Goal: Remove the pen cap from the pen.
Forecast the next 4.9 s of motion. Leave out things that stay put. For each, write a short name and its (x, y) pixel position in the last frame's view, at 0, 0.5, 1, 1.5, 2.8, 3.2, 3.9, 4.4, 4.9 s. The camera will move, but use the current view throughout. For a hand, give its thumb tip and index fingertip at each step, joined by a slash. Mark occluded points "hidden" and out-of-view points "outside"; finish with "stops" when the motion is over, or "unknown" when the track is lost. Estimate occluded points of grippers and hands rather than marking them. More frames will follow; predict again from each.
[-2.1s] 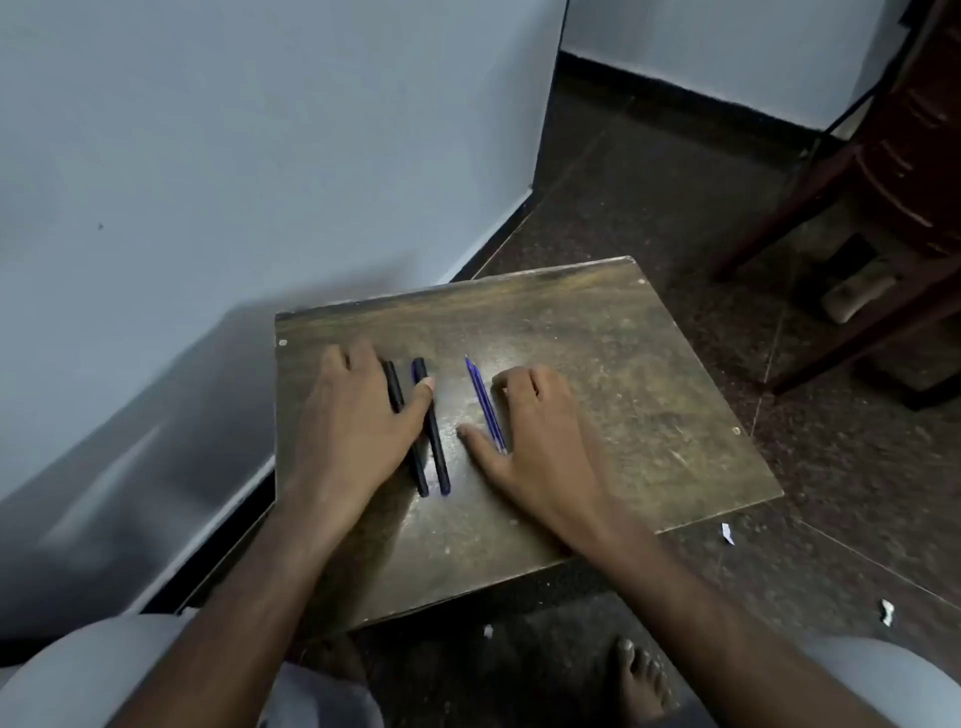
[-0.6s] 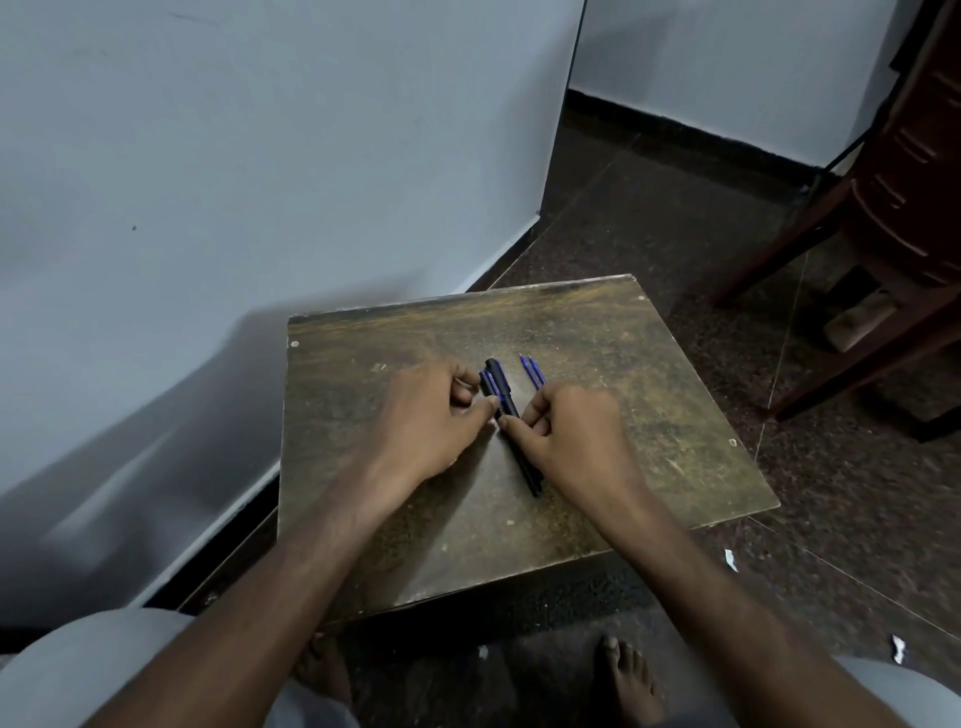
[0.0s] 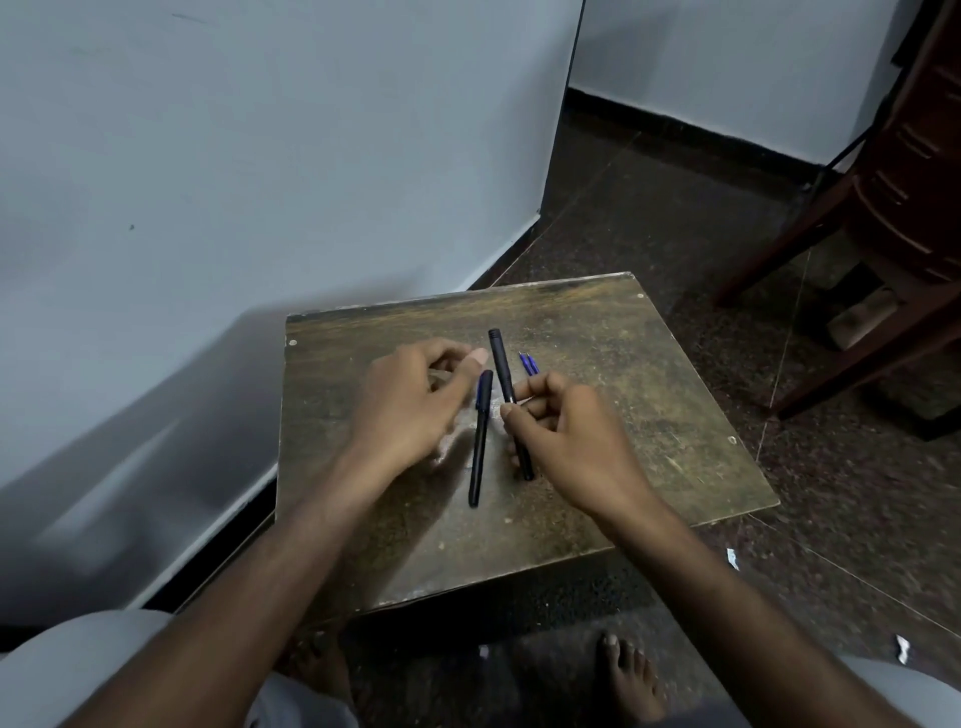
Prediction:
black pen barrel: (518, 440) (555, 430) (594, 419) (574, 446) (539, 443) (539, 435) (547, 435) (551, 437) (562, 453)
black pen cap with blue clip: (499, 350) (519, 363) (489, 360) (500, 415) stops
blue and black pen tip section: hidden hidden (575, 403) (545, 366) (519, 359) (512, 353) (516, 353) (512, 356) (462, 328)
left hand: (478, 352)/(481, 357) (527, 360)/(532, 373) (496, 343)/(489, 348) (518, 346)/(537, 352) (518, 353)/(535, 349) (511, 348)/(531, 345) (515, 345)/(535, 341) (513, 347)/(528, 346) (463, 311)/(466, 322)
right hand: (509, 408)/(510, 403) (521, 384)/(510, 392) (570, 414)/(580, 444) (552, 387)/(528, 400) (537, 411)/(514, 422) (540, 391)/(511, 411) (540, 382)/(520, 397) (541, 394)/(519, 402) (531, 446)/(531, 420)

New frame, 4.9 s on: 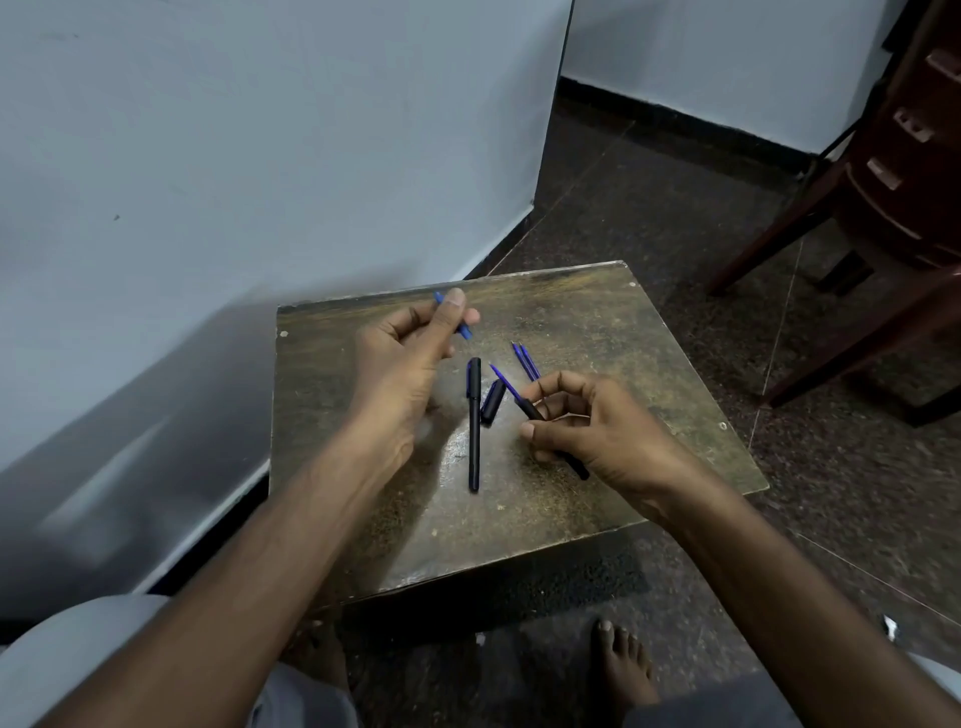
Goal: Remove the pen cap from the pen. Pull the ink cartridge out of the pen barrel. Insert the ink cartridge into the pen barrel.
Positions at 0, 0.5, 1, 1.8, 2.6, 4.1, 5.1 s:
black pen barrel: (554, 440) (576, 427) hidden hidden hidden (607, 374) (625, 350)
blue and black pen tip section: (453, 317) (503, 364) (510, 389) (514, 414) (515, 414) (484, 350) (460, 330)
blue ink cartridge: (508, 384) (546, 355) (607, 336) (616, 359) (601, 335) stops
blue ink cartridge: (530, 362) (530, 362) (530, 362) (530, 362) (530, 362) (560, 354) (548, 347)
left hand: (454, 299)/(458, 310) (517, 364)/(515, 377) (523, 375)/(518, 389) (529, 414)/(510, 403) (532, 412)/(512, 401) (481, 335)/(479, 343) (453, 326)/(461, 335)
right hand: (524, 433)/(524, 408) (544, 384)/(548, 381) (618, 340)/(621, 351) (602, 362)/(635, 378) (622, 405)/(689, 394) (577, 373)/(584, 389) (571, 339)/(571, 351)

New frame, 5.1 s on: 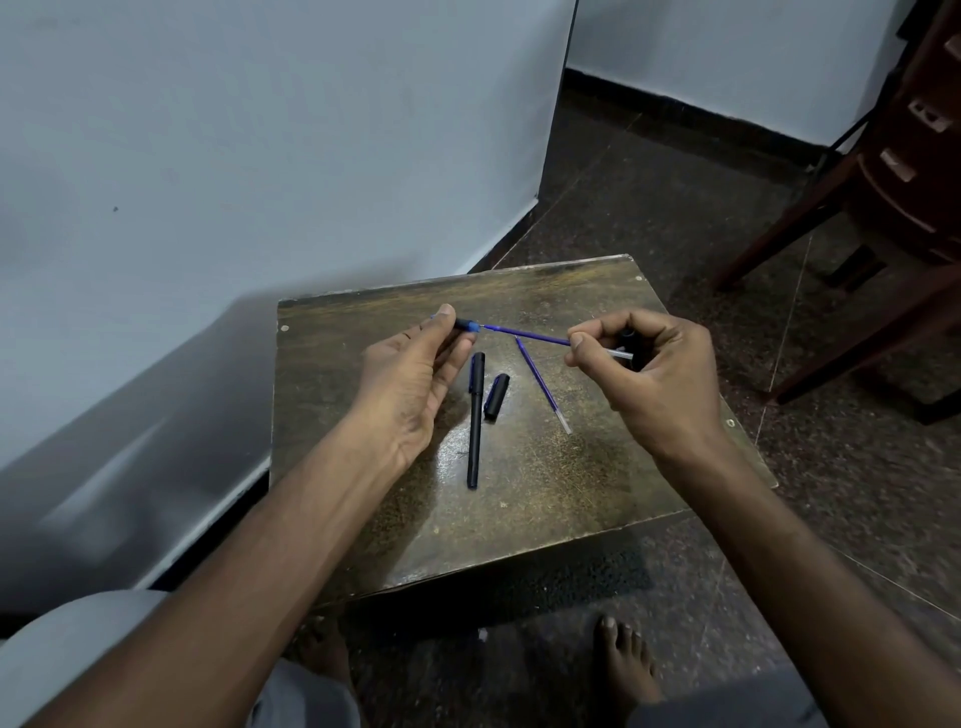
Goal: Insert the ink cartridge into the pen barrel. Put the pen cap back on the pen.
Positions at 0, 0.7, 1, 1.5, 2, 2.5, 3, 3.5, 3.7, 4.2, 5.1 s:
black pen barrel: (631, 345) (596, 365) (573, 381) (570, 370) (563, 377) (558, 376) (551, 374) (555, 380) (552, 377) (552, 382) (572, 359)
blue and black pen tip section: (463, 324) (480, 323) (442, 305) (451, 302) (502, 329) (505, 335) (502, 330) (503, 333) (503, 334) (521, 329) (549, 322)
blue ink cartridge: (553, 341) (523, 347) (494, 330) (499, 329) hidden hidden hidden hidden hidden hidden hidden
left hand: (455, 321)/(463, 329) (475, 314)/(493, 313) (440, 298)/(454, 295) (450, 296)/(465, 295) (506, 318)/(517, 321) (506, 319)/(519, 322) (504, 316)/(515, 318) (502, 318)/(513, 317) (505, 323)/(516, 322) (523, 321)/(544, 329) (525, 379)/(493, 357)
right hand: (576, 334)/(576, 346) (539, 351)/(543, 345) (558, 389)/(539, 389) (543, 370)/(528, 350) (533, 370)/(541, 365) (524, 367)/(540, 366) (529, 356)/(534, 362) (542, 353)/(531, 375) (526, 370)/(536, 376) (539, 361)/(531, 390) (573, 347)/(549, 384)

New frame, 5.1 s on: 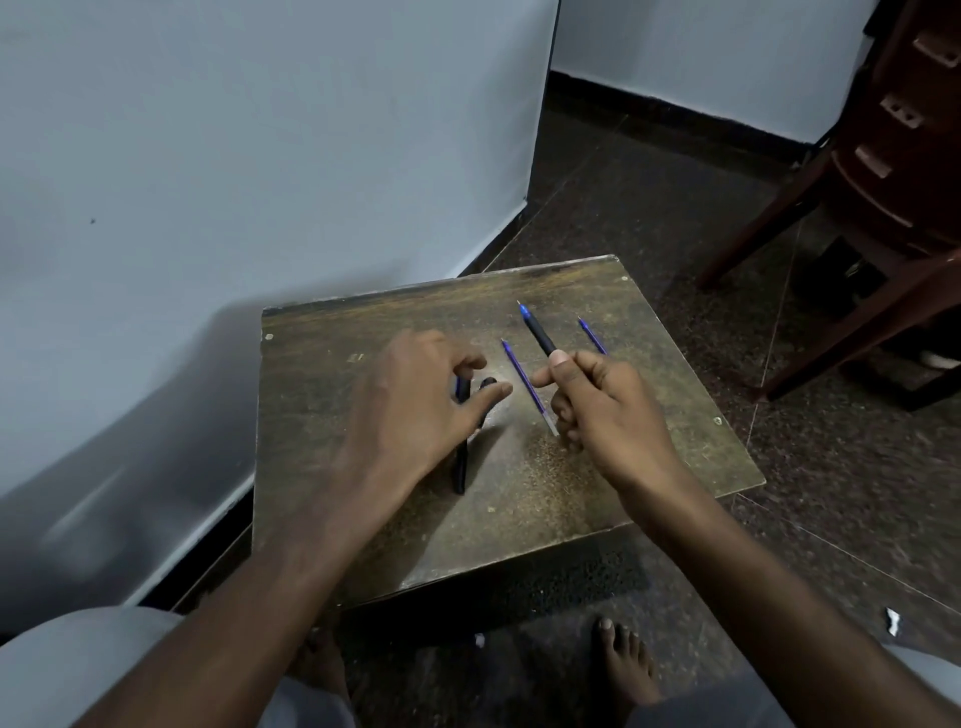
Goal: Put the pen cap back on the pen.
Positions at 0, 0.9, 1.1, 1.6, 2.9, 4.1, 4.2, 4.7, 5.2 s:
black pen barrel: (557, 360) (534, 395) (529, 397) (525, 392) (375, 439) (382, 463) stops
black pen barrel: (459, 462) (459, 462) (459, 462) (459, 462) (455, 419) (469, 443) (474, 443) (495, 451) (497, 454)
black pen cap with blue clip: (485, 393) (436, 305) (445, 308) (490, 346) (365, 370) hidden hidden (352, 363) (352, 363)
black pen cap with blue clip: (461, 387) (461, 387) (461, 387) hidden (436, 380) (442, 337) (446, 341) (458, 349) (460, 356)
blue and black pen tip section: (533, 324) (488, 357) (483, 358) hidden hidden hidden hidden hidden hidden
left hand: (510, 382)/(479, 360) (437, 312)/(439, 303) (455, 316)/(441, 276) (482, 335)/(482, 325) (399, 365)/(378, 357) (470, 326)/(472, 341) (475, 328)/(475, 345) (480, 334)/(487, 344) (483, 342)/(485, 351)
right hand: (557, 348)/(534, 386) (520, 381)/(510, 415) (514, 382)/(504, 416) (518, 382)/(508, 416) (446, 424)/(487, 422) (463, 412)/(465, 420) (458, 416)/(485, 423) (472, 409)/(487, 406) (479, 412)/(477, 415)

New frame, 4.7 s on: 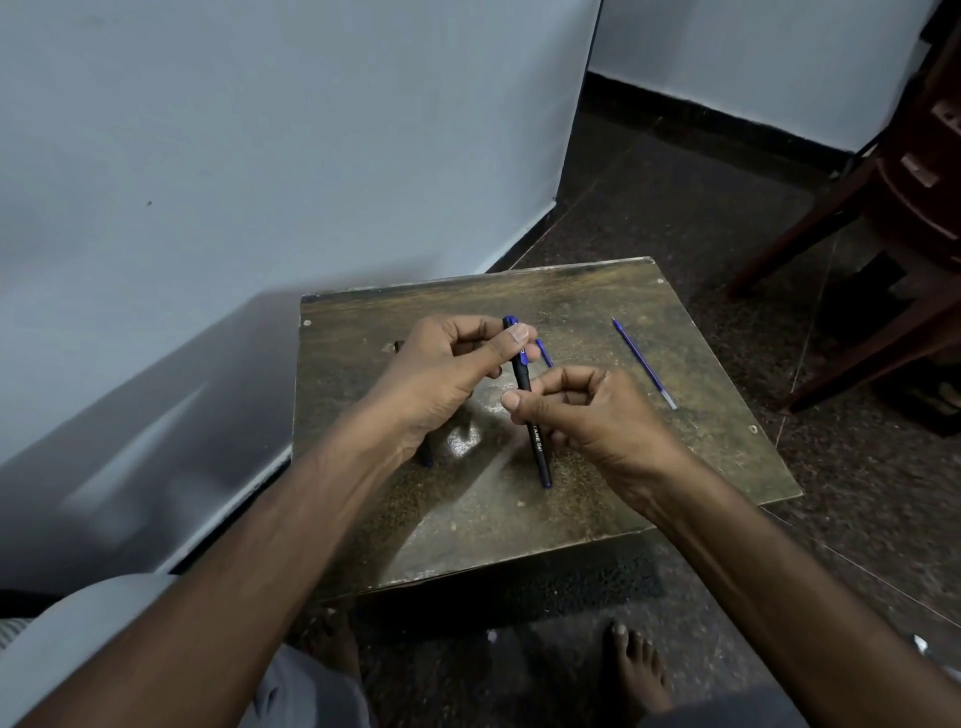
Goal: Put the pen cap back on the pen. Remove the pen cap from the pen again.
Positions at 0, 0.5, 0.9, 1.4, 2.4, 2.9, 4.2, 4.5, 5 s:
black pen barrel: (538, 444) (538, 447) (551, 440) (555, 438) (562, 435) (523, 438) (525, 443) (531, 444) (534, 445)
black pen cap with blue clip: (515, 339) (514, 346) (518, 337) (524, 332) (444, 367) hidden hidden hidden hidden
left hand: (519, 329)/(525, 340) (522, 337)/(521, 347) (532, 330)/(521, 350) (529, 321)/(547, 327) (454, 324)/(445, 320) (516, 331)/(540, 342) (514, 334)/(517, 319) (532, 345)/(542, 340) (535, 340)/(526, 345)
right hand: (510, 403)/(523, 402) (516, 406)/(511, 410) (518, 388)/(514, 393) (527, 355)/(503, 379) (543, 383)/(512, 397) (517, 401)/(494, 407) (505, 408)/(521, 417) stops

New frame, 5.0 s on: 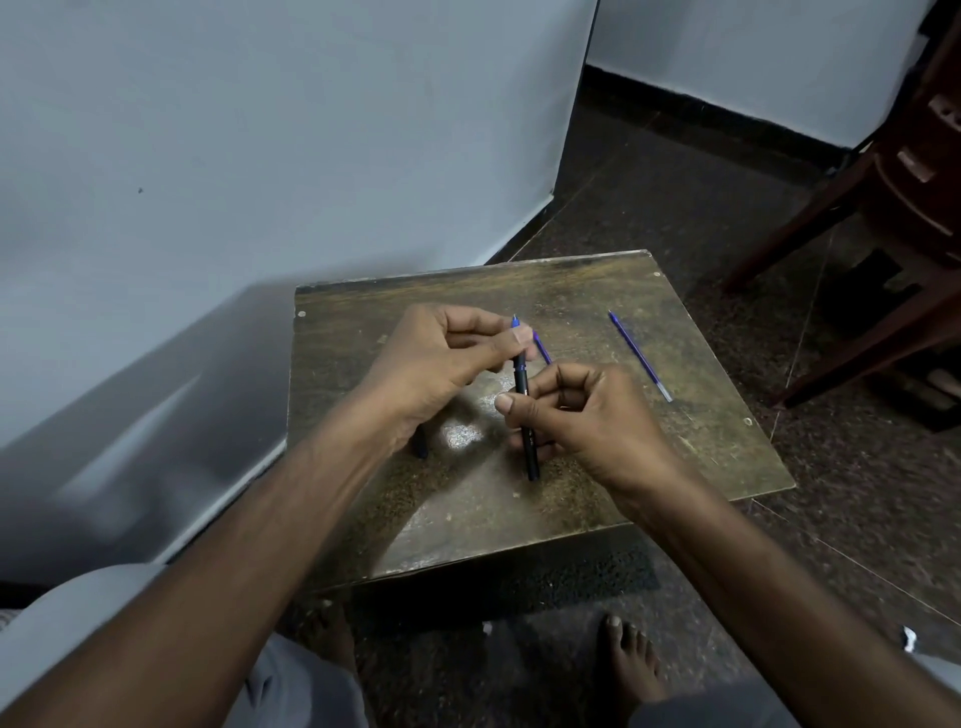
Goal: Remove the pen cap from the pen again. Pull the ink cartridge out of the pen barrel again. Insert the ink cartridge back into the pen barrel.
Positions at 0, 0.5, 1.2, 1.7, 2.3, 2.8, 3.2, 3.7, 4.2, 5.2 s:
black pen barrel: (529, 435) (524, 431) (537, 444) (534, 439) (614, 387) (653, 360) (676, 349) (624, 363) (567, 378) (541, 383)
blue and black pen tip section: (518, 342) (506, 340) (440, 406) (471, 416) (471, 416) (471, 416) (498, 394) (454, 380) (448, 380) (438, 379)
blue ink cartridge: (542, 348) (542, 348) (542, 348) (542, 348) (542, 348) (542, 348) (542, 348) (554, 370) (510, 345) (471, 294)
blue ink cartridge: hidden hidden (507, 374) (506, 372) (481, 340) (608, 349) (636, 368) (616, 338) stops
left hand: (530, 331)/(521, 336) (517, 328)/(510, 332) (464, 399)/(431, 397) (502, 345)/(490, 366) (469, 294)/(465, 312) (538, 359)/(521, 363) (517, 401)/(505, 382) (455, 364)/(447, 358) (522, 355)/(511, 365) (471, 277)/(470, 293)
right hand: (499, 400)/(517, 407) (493, 408)/(520, 410) (495, 421)/(527, 425) (494, 414)/(520, 419) (574, 380)/(568, 395) (600, 368)/(616, 379) (625, 362)/(645, 368) (550, 394)/(571, 400) (535, 381)/(552, 404) (524, 379)/(546, 368)

